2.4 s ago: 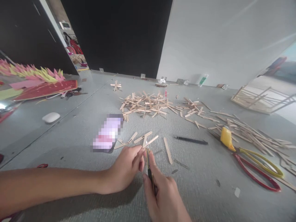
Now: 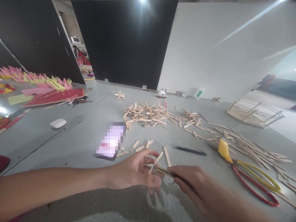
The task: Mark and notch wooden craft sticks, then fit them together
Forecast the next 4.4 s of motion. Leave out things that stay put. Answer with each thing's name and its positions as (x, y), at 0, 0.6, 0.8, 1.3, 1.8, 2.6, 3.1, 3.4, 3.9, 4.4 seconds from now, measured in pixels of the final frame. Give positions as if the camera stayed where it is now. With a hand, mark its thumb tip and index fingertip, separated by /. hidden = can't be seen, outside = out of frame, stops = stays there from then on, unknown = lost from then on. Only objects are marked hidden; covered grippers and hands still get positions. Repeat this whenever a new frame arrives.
marked wooden craft stick: (155, 163) (151, 169) (152, 171) (152, 176) (155, 182) (150, 179) (153, 181) (152, 178) (150, 183) (150, 181)
slim craft knife: (170, 175) (169, 176) (171, 177) (172, 181) (176, 185) (168, 192) (168, 200) (169, 195) (173, 183) (172, 186)
left hand: (163, 182)/(162, 161) (163, 183)/(153, 169) (166, 184)/(154, 172) (165, 184)/(153, 178) (164, 204)/(155, 186) (164, 191)/(154, 180) (163, 203)/(158, 185) (161, 196)/(156, 180) (156, 194)/(152, 182) (156, 193)/(151, 181)
right hand: (176, 179)/(166, 175) (169, 177)/(163, 185) (172, 178)/(166, 187) (176, 181)/(170, 189) (181, 187)/(171, 186) (177, 199)/(174, 207) (180, 206)/(176, 214) (184, 202)/(184, 213) (179, 188)/(182, 203) (182, 188)/(181, 193)

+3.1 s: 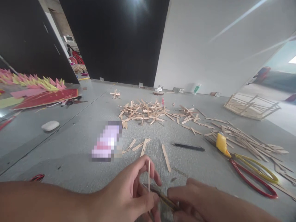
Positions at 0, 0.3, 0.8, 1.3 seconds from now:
slim craft knife: (166, 199) (166, 194) (170, 182) (169, 185)
left hand: (159, 204)/(154, 186) (157, 198)/(152, 181) (152, 195)/(148, 182) (152, 194)/(147, 181)
right hand: (177, 205)/(174, 213) (182, 201)/(182, 213) (176, 187)/(179, 202) (179, 187)/(178, 192)

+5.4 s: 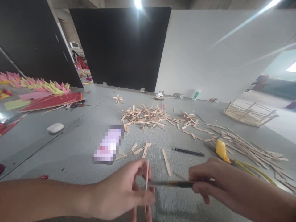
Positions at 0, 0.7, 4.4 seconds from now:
marked wooden craft stick: (147, 182) (141, 176) (160, 179)
slim craft knife: (178, 184) (165, 177) (202, 171)
left hand: (159, 197)/(149, 182) (154, 184)/(144, 173) (152, 172)/(160, 193)
right hand: (189, 180)/(200, 193) (167, 177)/(185, 187) (176, 173)/(179, 199)

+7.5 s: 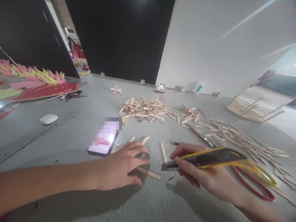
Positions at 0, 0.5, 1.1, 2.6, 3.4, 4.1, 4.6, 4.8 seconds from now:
marked wooden craft stick: (148, 173) (145, 171) (148, 176) (151, 171) (152, 170) (150, 174) (148, 182) (148, 182)
large yellow and black utility knife: (208, 158) (198, 161) (196, 165) (197, 171) (195, 171) (196, 172) (194, 174) (194, 174)
left hand: (140, 183)/(149, 167) (141, 178)/(147, 167) (145, 165)/(149, 166) (140, 171)/(155, 166) (146, 172)/(151, 166) (147, 174)/(147, 182) (148, 199)/(157, 168) (146, 196)/(157, 167)
right hand: (174, 157)/(173, 164) (168, 154)/(172, 169) (170, 154)/(168, 165) (168, 159)/(166, 169) (167, 159)/(167, 169) (167, 160)/(166, 169) (166, 164)/(163, 171) (166, 165)/(163, 172)

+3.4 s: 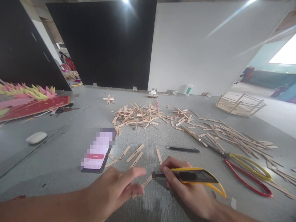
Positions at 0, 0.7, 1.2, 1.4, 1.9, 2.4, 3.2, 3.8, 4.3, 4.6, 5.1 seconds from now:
marked wooden craft stick: (146, 183) (146, 186) (145, 195) (145, 196) (145, 196) (145, 196) (143, 198) (143, 197) (143, 197) (145, 196) (145, 196)
large yellow and black utility knife: (191, 176) (191, 177) (190, 179) (190, 180) (190, 180) (192, 179) (194, 193) (191, 195) (190, 197) (190, 194) (193, 197)
left hand: (139, 186)/(145, 177) (142, 186)/(143, 196) (146, 215)/(153, 178) (144, 213)/(154, 176) (143, 211)/(154, 176) (149, 221)/(154, 181) (147, 217)/(155, 182) (147, 218)/(156, 181) (145, 215)/(156, 183) (149, 213)/(156, 186) (150, 214)/(158, 191)
right hand: (162, 167)/(164, 177) (162, 168)/(163, 178) (161, 172)/(160, 181) (161, 173)/(160, 182) (161, 174)/(160, 182) (165, 181)/(159, 184) (154, 187)/(159, 191) (149, 184)/(157, 195) (148, 186)/(153, 198) (149, 181)/(159, 197) (151, 184)/(161, 200)

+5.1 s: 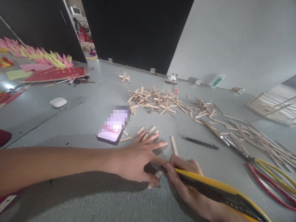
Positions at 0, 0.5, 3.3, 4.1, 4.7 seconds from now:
large yellow and black utility knife: (216, 190) (216, 196) (219, 196) (216, 199) (220, 194)

